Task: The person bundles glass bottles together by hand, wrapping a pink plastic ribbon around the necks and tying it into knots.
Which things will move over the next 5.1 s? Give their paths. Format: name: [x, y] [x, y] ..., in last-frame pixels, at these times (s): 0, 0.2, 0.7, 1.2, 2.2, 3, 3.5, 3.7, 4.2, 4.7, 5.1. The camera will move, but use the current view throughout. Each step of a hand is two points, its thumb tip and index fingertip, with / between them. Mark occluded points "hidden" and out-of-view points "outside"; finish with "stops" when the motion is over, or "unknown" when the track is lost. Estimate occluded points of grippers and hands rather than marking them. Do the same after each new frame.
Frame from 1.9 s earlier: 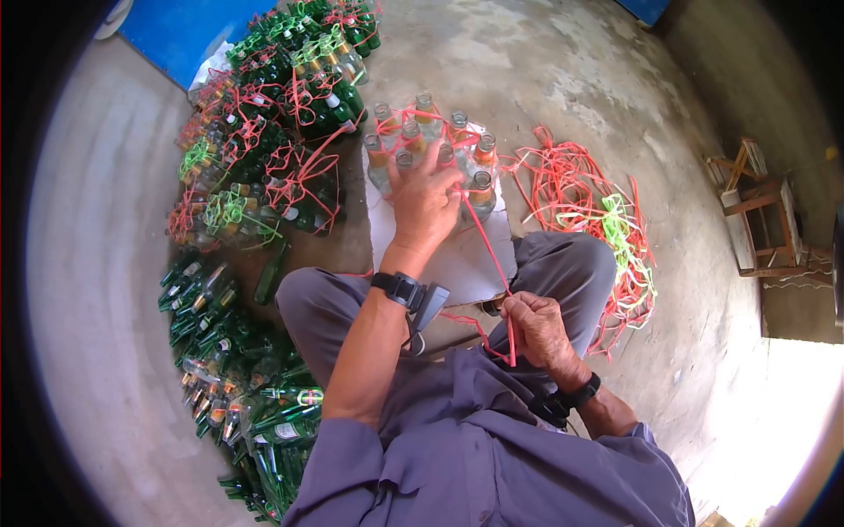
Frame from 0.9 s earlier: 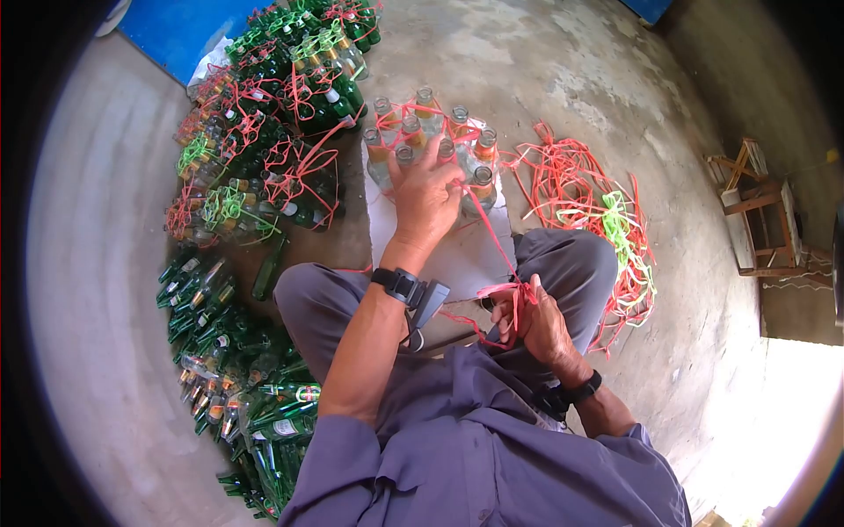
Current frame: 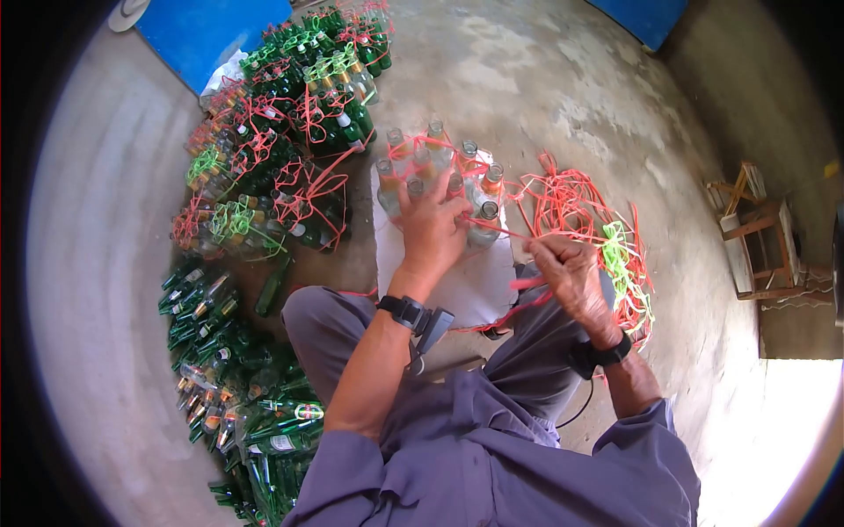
bundle of clear glass bottles: [440, 183] [440, 181] [440, 178] [448, 181] [453, 181] [461, 178] [458, 179] [458, 179] [458, 179] [455, 177] [448, 181]
pink plastic ribbon: [502, 231] [501, 203] [500, 198] [491, 205] [492, 200] [484, 196] [471, 195] [472, 195] [476, 199] [491, 201] [504, 191]
left hand: [465, 223]/[467, 213] [468, 221]/[466, 213] [469, 222]/[465, 214] [472, 225]/[468, 212] [474, 198]/[494, 189] [455, 195]/[463, 186] [440, 179]/[442, 177] [444, 172]/[447, 168] [450, 177]/[455, 168] [484, 223]/[477, 184] [482, 223]/[477, 187]
right hand: [532, 246]/[529, 248] [533, 193]/[534, 191] [518, 179]/[522, 187] [500, 208]/[505, 222] [478, 205]/[494, 214] [492, 191]/[497, 211] [490, 195]/[490, 207] [489, 197]/[488, 206] [510, 210]/[517, 218] [521, 196]/[526, 203] [538, 191]/[548, 192]

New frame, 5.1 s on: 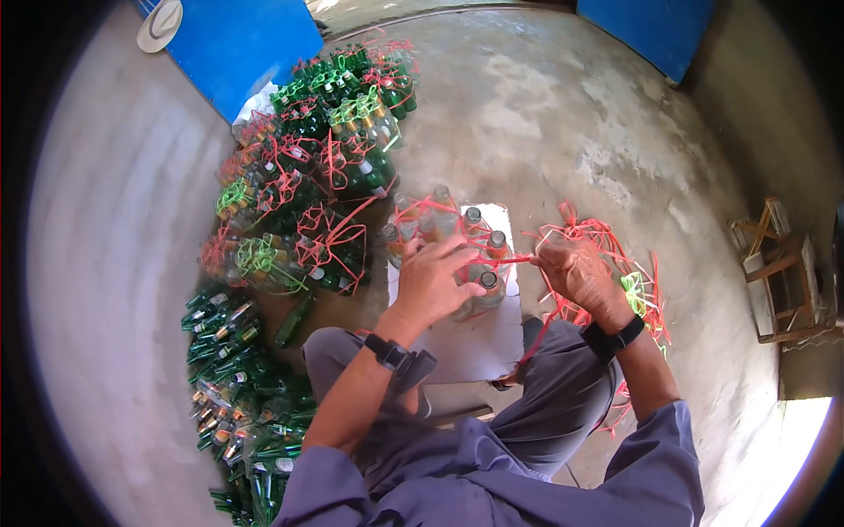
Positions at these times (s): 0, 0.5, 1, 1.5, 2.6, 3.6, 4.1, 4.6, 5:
pink plastic ribbon: [504, 261] [482, 238] [485, 243] [467, 257] [457, 250] [481, 257] stops
left hand: [478, 293]/[475, 258] [480, 288]/[474, 258] [476, 295]/[469, 255] [468, 303]/[413, 268] [441, 276]/[441, 256] [471, 286]/[471, 252] [472, 278]/[470, 260] [475, 279]/[467, 264] [480, 273]/[474, 254]
right hand: [538, 261]/[548, 262] [495, 222]/[498, 220] [496, 228]/[497, 233] [496, 227]/[503, 243] [494, 253]/[494, 256] [483, 247]/[492, 261] [479, 250]/[488, 263] [474, 251]/[493, 259] [475, 257]/[490, 262]

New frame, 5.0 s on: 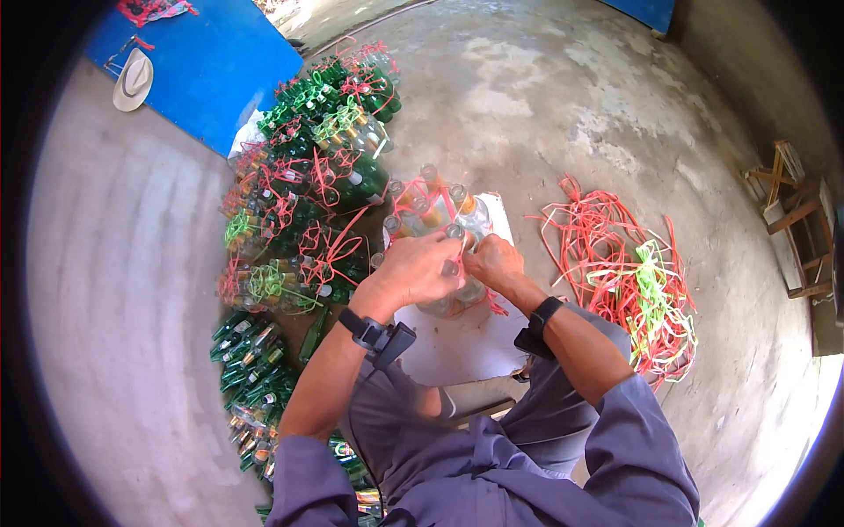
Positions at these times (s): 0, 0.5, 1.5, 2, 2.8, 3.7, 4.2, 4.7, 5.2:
pink plastic ribbon: [463, 258] [444, 255] [427, 251] [434, 231] [434, 227] [436, 225] [437, 226] [440, 234] [450, 243]
left hand: [460, 277]/[451, 257] [425, 259]/[425, 245] [398, 233]/[395, 231] [409, 202]/[410, 202] [414, 198]/[421, 194] [414, 189]/[424, 188] [414, 191]/[417, 193] [415, 204]/[422, 200] [438, 246]/[420, 204]
right hand: [461, 257]/[480, 259] [461, 255]/[475, 263] [466, 259]/[465, 261] [464, 257]/[461, 259] [464, 257]/[468, 257] [462, 258]/[465, 249] [467, 262]/[467, 256] [479, 273]/[479, 269] [486, 277]/[489, 276]

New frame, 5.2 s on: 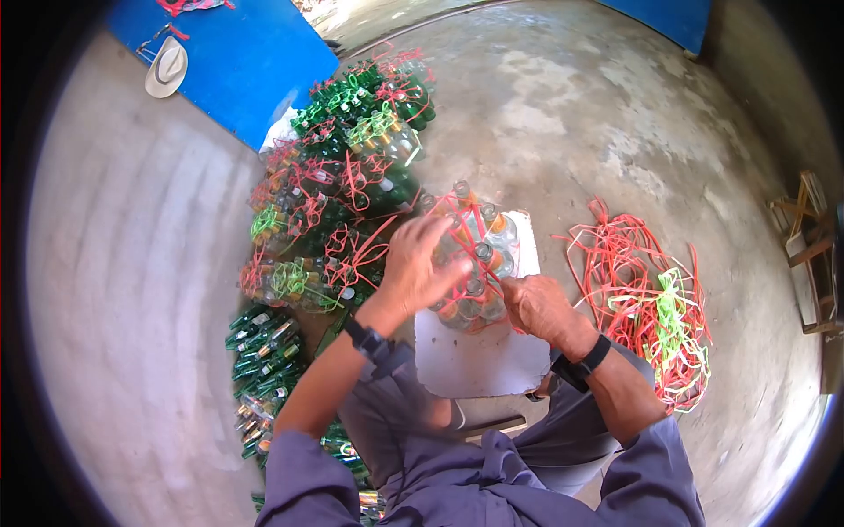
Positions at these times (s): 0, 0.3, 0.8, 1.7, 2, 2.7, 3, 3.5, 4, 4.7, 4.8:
pink plastic ribbon: [476, 261] [485, 269] [491, 278] [487, 281] [479, 278] [476, 271] [476, 267] [476, 264] [471, 259] [463, 270] [463, 272]
left hand: [465, 264]/[450, 221] [491, 297]/[480, 243] [484, 294]/[482, 241] [480, 299]/[475, 243] [483, 297]/[472, 242] [455, 263]/[467, 232] [456, 242]/[473, 222] [464, 237]/[472, 235] [448, 232]/[459, 226] [430, 258]/[435, 248] [432, 271]/[436, 263]
right hand: [509, 297]/[512, 297] [509, 300]/[510, 298] [513, 298]/[517, 298] [505, 308]/[509, 308] [494, 316]/[497, 313] [504, 316]/[491, 293] [500, 308]/[499, 306] [504, 305]/[497, 296] [498, 287]/[500, 290] [510, 292]/[511, 294] [513, 294]/[513, 296]

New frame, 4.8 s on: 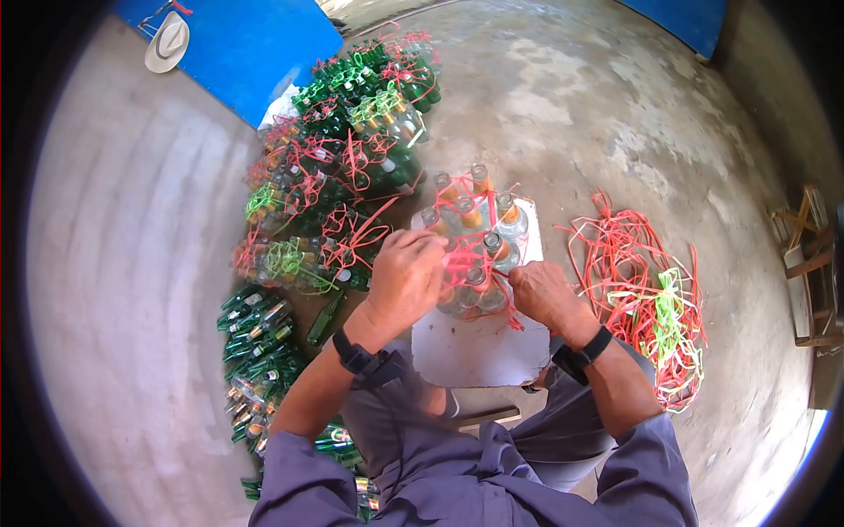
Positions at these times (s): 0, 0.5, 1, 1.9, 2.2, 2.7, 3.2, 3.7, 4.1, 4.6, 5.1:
pink plastic ribbon: [468, 258] [461, 263] [470, 245] [474, 237] [474, 236] [475, 235] [477, 237] [490, 263] [492, 275] [487, 281] [480, 279]
left hand: [439, 257]/[444, 248] [430, 269]/[432, 274] [450, 214]/[451, 222] [456, 190]/[460, 190] [461, 188]/[465, 188] [463, 184]/[466, 188] [461, 186]/[466, 185] [471, 242]/[478, 219] [485, 285]/[491, 259] [480, 285]/[486, 263] [485, 290]/[484, 268]
right hand: [519, 284]/[519, 286] [514, 290]/[512, 293] [518, 291]/[519, 295] [503, 283]/[508, 288] [506, 282]/[510, 286] [505, 280]/[505, 279] [517, 283]/[520, 287] [518, 302]/[525, 305] [498, 303]/[511, 310] [480, 317]/[497, 327] [476, 310]/[487, 318]

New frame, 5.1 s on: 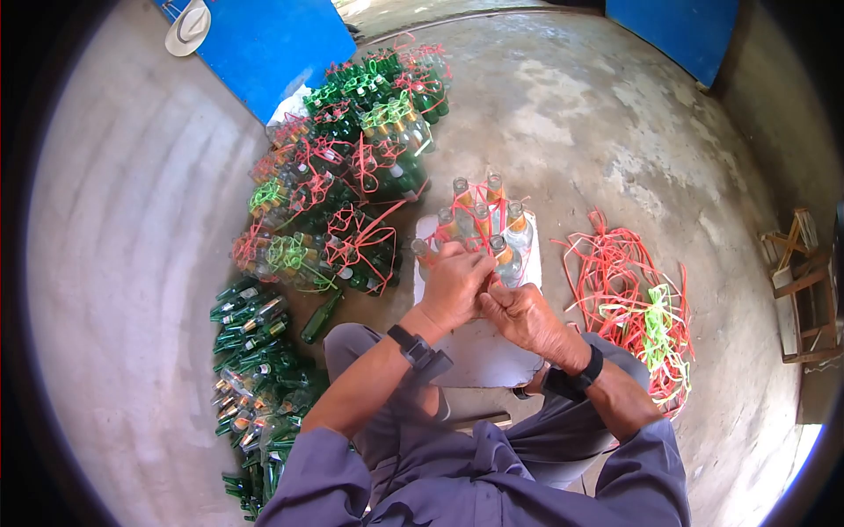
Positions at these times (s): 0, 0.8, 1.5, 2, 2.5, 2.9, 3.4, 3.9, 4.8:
pink plastic ribbon: [489, 274] [488, 256] [495, 279] [497, 267] [493, 261] [488, 260] [481, 262] [486, 268] [469, 277]
left hand: [492, 285]/[493, 264] [488, 277]/[493, 273] [492, 281]/[497, 269] [494, 286]/[503, 268] [403, 337]/[419, 310] [404, 404]/[408, 390] [443, 393]/[440, 390] [477, 298]/[480, 259] [466, 298]/[467, 279]
right hand: [486, 301]/[494, 310] [486, 244]/[504, 243] [491, 297]/[497, 297] [493, 316]/[498, 308] [487, 321]/[490, 313] [499, 293]/[499, 303] [499, 289]/[502, 297] [490, 297]/[498, 302] [458, 317]/[463, 318]

